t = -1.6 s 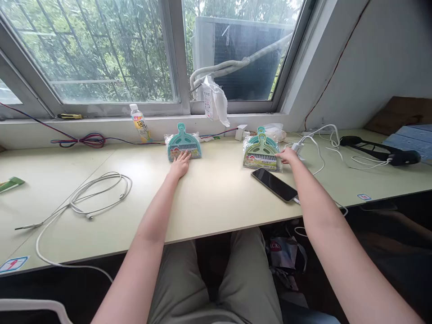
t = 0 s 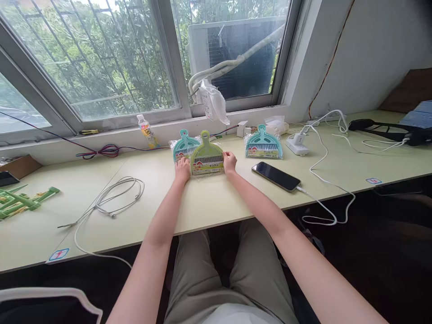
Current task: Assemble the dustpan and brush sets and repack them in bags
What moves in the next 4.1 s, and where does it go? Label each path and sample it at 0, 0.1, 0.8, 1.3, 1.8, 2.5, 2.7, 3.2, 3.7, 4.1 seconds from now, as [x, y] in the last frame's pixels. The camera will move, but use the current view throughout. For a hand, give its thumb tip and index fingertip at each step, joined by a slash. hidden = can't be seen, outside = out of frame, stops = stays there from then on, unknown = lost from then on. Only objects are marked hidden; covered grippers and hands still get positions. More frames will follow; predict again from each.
light green dustpan: [207, 157] [206, 157] [207, 156] [205, 154] [193, 152] [202, 152] [202, 153] [193, 158] [197, 163] [208, 151]
small green hand brush: [207, 157] [206, 157] [207, 156] [205, 155] [195, 152] [204, 152] [203, 153] [195, 157] [201, 163] [210, 151]
clear plastic bag: [207, 161] [206, 161] [207, 161] [205, 158] [193, 150] [201, 149] [201, 150] [186, 150] [178, 152] [136, 165]
colorful paper label: [207, 167] [207, 167] [208, 166] [208, 166] [199, 162] [209, 160] [209, 160] [202, 160] [205, 162] [214, 152]
left hand: [188, 168]/[191, 161] [188, 167]/[189, 160] [189, 164]/[188, 158] [201, 159]/[198, 157] [186, 154]/[184, 155] [198, 162]/[195, 156] [194, 156]/[192, 154] [169, 157]/[171, 155] [175, 154]/[174, 158] [132, 172]/[119, 167]
right hand: [224, 152]/[223, 154] [224, 152]/[223, 154] [224, 152]/[223, 154] [222, 146]/[222, 147] [207, 159]/[209, 164] [213, 157]/[217, 153] [212, 156]/[216, 153] [206, 156]/[211, 149] [208, 159]/[210, 152] [220, 151]/[224, 146]

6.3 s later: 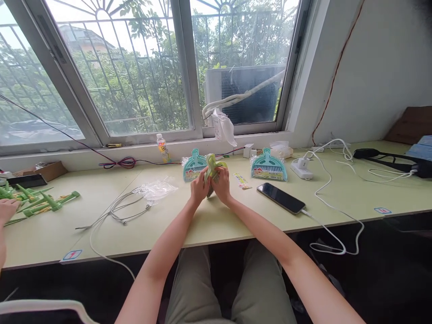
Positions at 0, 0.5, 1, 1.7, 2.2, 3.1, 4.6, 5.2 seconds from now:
light green dustpan: [210, 173] [210, 175] [212, 188] [213, 199] [212, 199] [222, 199] [214, 177] [208, 174]
small green hand brush: [213, 173] [222, 176] [241, 175] [235, 190] [236, 192] [225, 199] [217, 179] [210, 175]
left hand: [210, 176]/[208, 168] [199, 169]/[200, 166] [202, 173]/[202, 181] [203, 185]/[201, 190] [203, 185]/[200, 192] [202, 189]/[213, 181] [211, 180]/[205, 171] [206, 178]/[200, 173]
right hand: [211, 177]/[213, 171] [221, 166]/[222, 169] [236, 162]/[235, 169] [234, 182]/[236, 183] [232, 183]/[236, 183] [215, 189]/[218, 188] [229, 170]/[226, 172] [232, 181]/[234, 177]

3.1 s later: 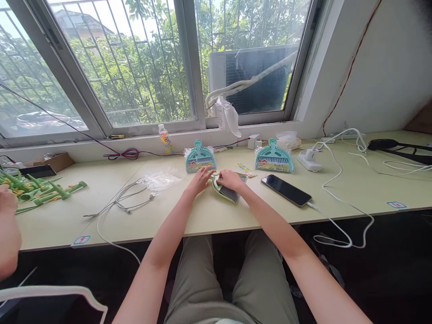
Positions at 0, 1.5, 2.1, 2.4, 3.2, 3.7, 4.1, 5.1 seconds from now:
light green dustpan: [225, 190] [216, 168] [210, 165] [211, 166] [209, 167] [213, 163] stops
small green hand brush: [227, 190] [219, 170] [212, 166] [213, 167] [211, 167] [214, 162] stops
colorful paper label: [247, 171] [247, 171] [253, 175] [230, 171] [230, 179] [221, 168] stops
left hand: [204, 180]/[215, 172] [213, 171]/[207, 162] [208, 169]/[203, 164] [208, 169]/[202, 164] [207, 170]/[201, 164] [213, 169]/[205, 160] [217, 175]/[210, 163] [216, 175]/[211, 163]
right hand: [218, 181]/[220, 179] [232, 161]/[229, 163] [235, 172]/[237, 168] [233, 174]/[231, 174] [230, 180]/[229, 176] [221, 161]/[227, 167] [221, 164]/[227, 170] [223, 168]/[222, 167]

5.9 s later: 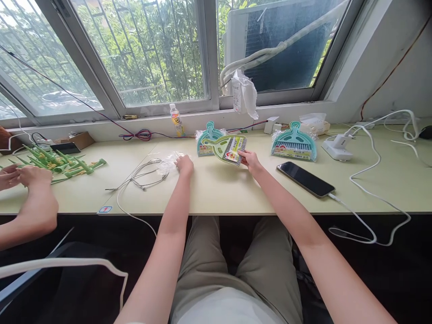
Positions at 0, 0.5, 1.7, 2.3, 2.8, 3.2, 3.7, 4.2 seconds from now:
light green dustpan: [229, 148] [231, 146] [221, 146] [228, 143] [230, 136] [230, 139] [231, 137] [228, 142]
small green hand brush: [229, 148] [231, 145] [223, 145] [229, 142] [231, 135] [231, 138] [232, 137] [228, 142]
clear plastic bag: [170, 164] [168, 151] [190, 125] [206, 126] [199, 124] [202, 123] [211, 126] [214, 133]
colorful paper label: [236, 149] [237, 147] [230, 146] [236, 145] [238, 140] [237, 142] [237, 140] [233, 143]
left hand: [191, 162]/[190, 159] [178, 151]/[184, 143] [199, 146]/[208, 140] [210, 149]/[221, 145] [204, 140]/[176, 131] [212, 141]/[196, 129] [222, 148]/[223, 139] [222, 145]/[219, 143]
right hand: [238, 153]/[237, 152] [239, 151]/[238, 149] [230, 149]/[232, 148] [235, 148]/[236, 147] [238, 144]/[239, 143] [236, 144]/[238, 143] [236, 143]/[239, 143] [232, 147]/[235, 146]

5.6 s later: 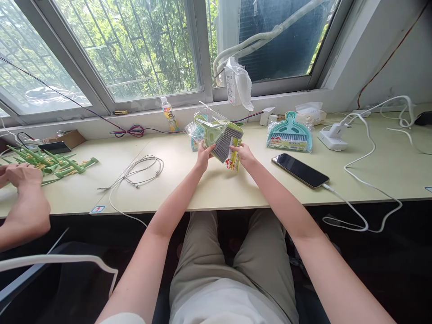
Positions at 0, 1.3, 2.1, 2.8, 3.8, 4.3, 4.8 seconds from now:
colorful paper label: [234, 155] [250, 138] [233, 143] stops
left hand: [216, 143]/[211, 139] [220, 148]/[210, 135] [225, 148]/[215, 138] [222, 150]/[210, 136] [221, 149]/[212, 136] [216, 139]/[224, 143] [218, 141]/[223, 141]
right hand: [228, 146]/[236, 143] [249, 137]/[250, 138] [229, 140]/[236, 145] [232, 142]/[238, 143] [232, 143]/[233, 143] [232, 142]/[233, 141] [233, 146]/[234, 144]

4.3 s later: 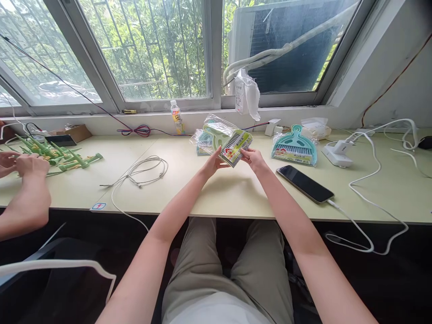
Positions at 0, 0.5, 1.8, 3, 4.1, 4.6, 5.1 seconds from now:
light green dustpan: [231, 144] [231, 147] [231, 146] [219, 157] stops
small green hand brush: [232, 144] [233, 147] [232, 147] [222, 157] stops
clear plastic bag: [219, 135] [220, 138] [227, 139] [218, 155] [215, 158] stops
colorful paper label: [237, 148] [237, 150] [236, 149] [226, 158] stops
left hand: [223, 145]/[230, 149] [225, 147]/[230, 148] [228, 154]/[228, 151] [224, 150]/[217, 148] [224, 153]/[226, 144] stops
right hand: [238, 150]/[239, 148] [239, 153]/[239, 151] [238, 152]/[240, 144] [226, 157]/[227, 150] stops

